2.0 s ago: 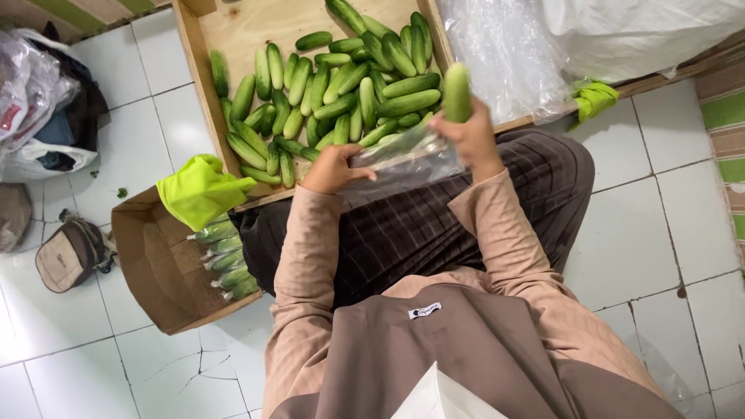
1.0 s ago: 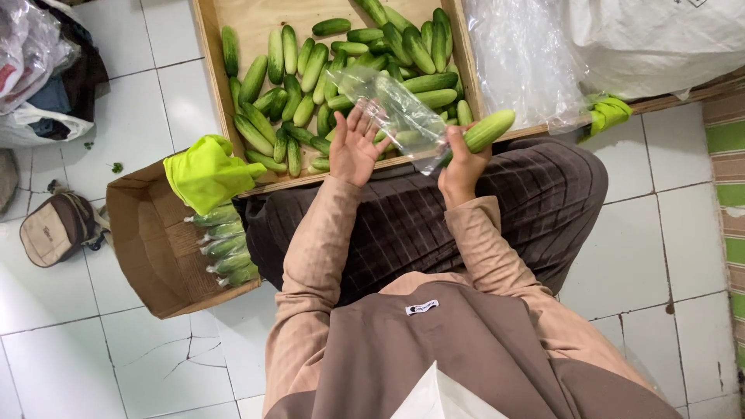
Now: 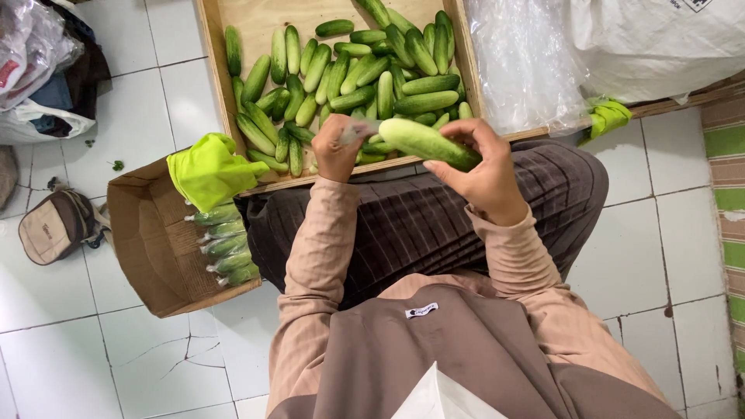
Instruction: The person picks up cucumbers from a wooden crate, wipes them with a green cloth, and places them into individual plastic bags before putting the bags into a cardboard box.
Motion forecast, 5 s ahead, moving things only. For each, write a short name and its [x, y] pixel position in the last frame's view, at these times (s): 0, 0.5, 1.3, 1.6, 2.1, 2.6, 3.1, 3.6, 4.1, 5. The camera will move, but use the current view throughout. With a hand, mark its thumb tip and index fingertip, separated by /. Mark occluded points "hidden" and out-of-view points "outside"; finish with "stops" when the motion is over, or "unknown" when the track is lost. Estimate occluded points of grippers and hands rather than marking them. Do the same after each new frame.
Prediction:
green cucumber: [428, 143] [426, 149] [390, 148] [396, 158] [407, 173] [413, 144] [407, 160] [402, 175] [395, 190] [389, 202]
clear plastic bag: [359, 135] [381, 140] [385, 146] [378, 147] [396, 148] [409, 145] [409, 156] [394, 159] [395, 171] [408, 169]
left hand: [375, 126]/[365, 126] [389, 141]/[381, 136] [371, 133]/[379, 144] [366, 136]/[383, 144] [419, 157]/[405, 123] [415, 158]/[390, 112] [421, 155]/[423, 149] [389, 137]/[401, 163] [402, 146]/[395, 176] [407, 162]/[403, 192]
right hand: [424, 163]/[442, 129] [422, 162]/[430, 139] [378, 156]/[384, 139] [383, 148]/[383, 154] [387, 146]/[392, 148] [395, 179]/[402, 118] [406, 144]/[412, 143] [428, 131]/[432, 102] [389, 159]/[391, 138] [399, 181]/[394, 153]

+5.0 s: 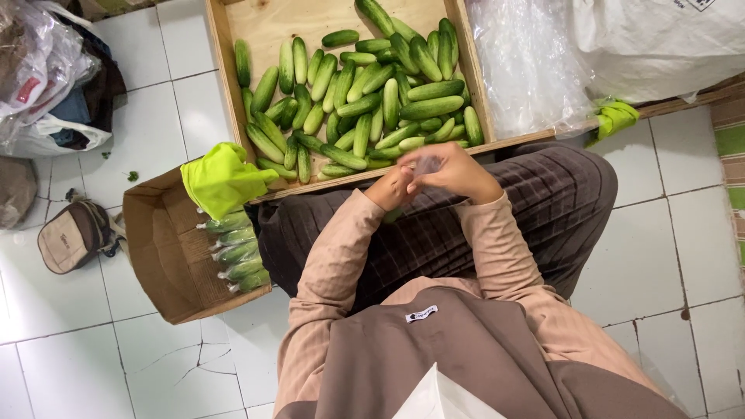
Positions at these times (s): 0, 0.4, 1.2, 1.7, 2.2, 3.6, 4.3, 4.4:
green cucumber: [395, 207] [391, 205] hidden hidden hidden hidden [468, 170] [464, 166]
clear plastic bag: [413, 175] [413, 170] [414, 161] [409, 159] [410, 158] [418, 150] [468, 174] [465, 169]
left hand: [412, 168]/[409, 197] [424, 169]/[416, 186] [419, 170]/[404, 172] [424, 169]/[409, 170] [421, 173]/[410, 170] [414, 163]/[404, 161] [437, 136]/[433, 138] [432, 129]/[429, 133]
right hand: [404, 186]/[399, 159] [430, 134]/[428, 139] [428, 156]/[430, 143] [414, 159]/[421, 155] [420, 153]/[424, 158] [425, 146]/[418, 144] [441, 148]/[429, 162] [441, 143]/[436, 158]

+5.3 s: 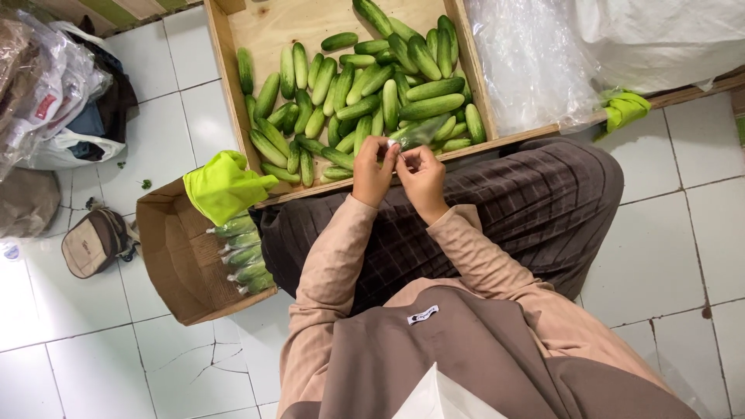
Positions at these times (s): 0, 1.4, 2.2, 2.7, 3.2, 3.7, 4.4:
green cucumber: [421, 133] [408, 177] [407, 183] [395, 189] [397, 194] [403, 192] [415, 180]
clear plastic bag: [419, 134] [405, 171] [406, 180] [395, 190] [397, 194] [403, 191] [417, 175]
left hand: [397, 146]/[392, 145] [410, 166]/[406, 163] [406, 164]/[404, 157] [401, 161]/[400, 155] [410, 172]/[406, 168] [412, 170]/[411, 162] [418, 169]/[419, 166]
right hand: [399, 156]/[401, 157] [409, 165]/[410, 159] [399, 163]/[407, 167] [401, 166]/[401, 169] [404, 173]/[405, 170] [415, 156]/[413, 161] [422, 150]/[422, 162]

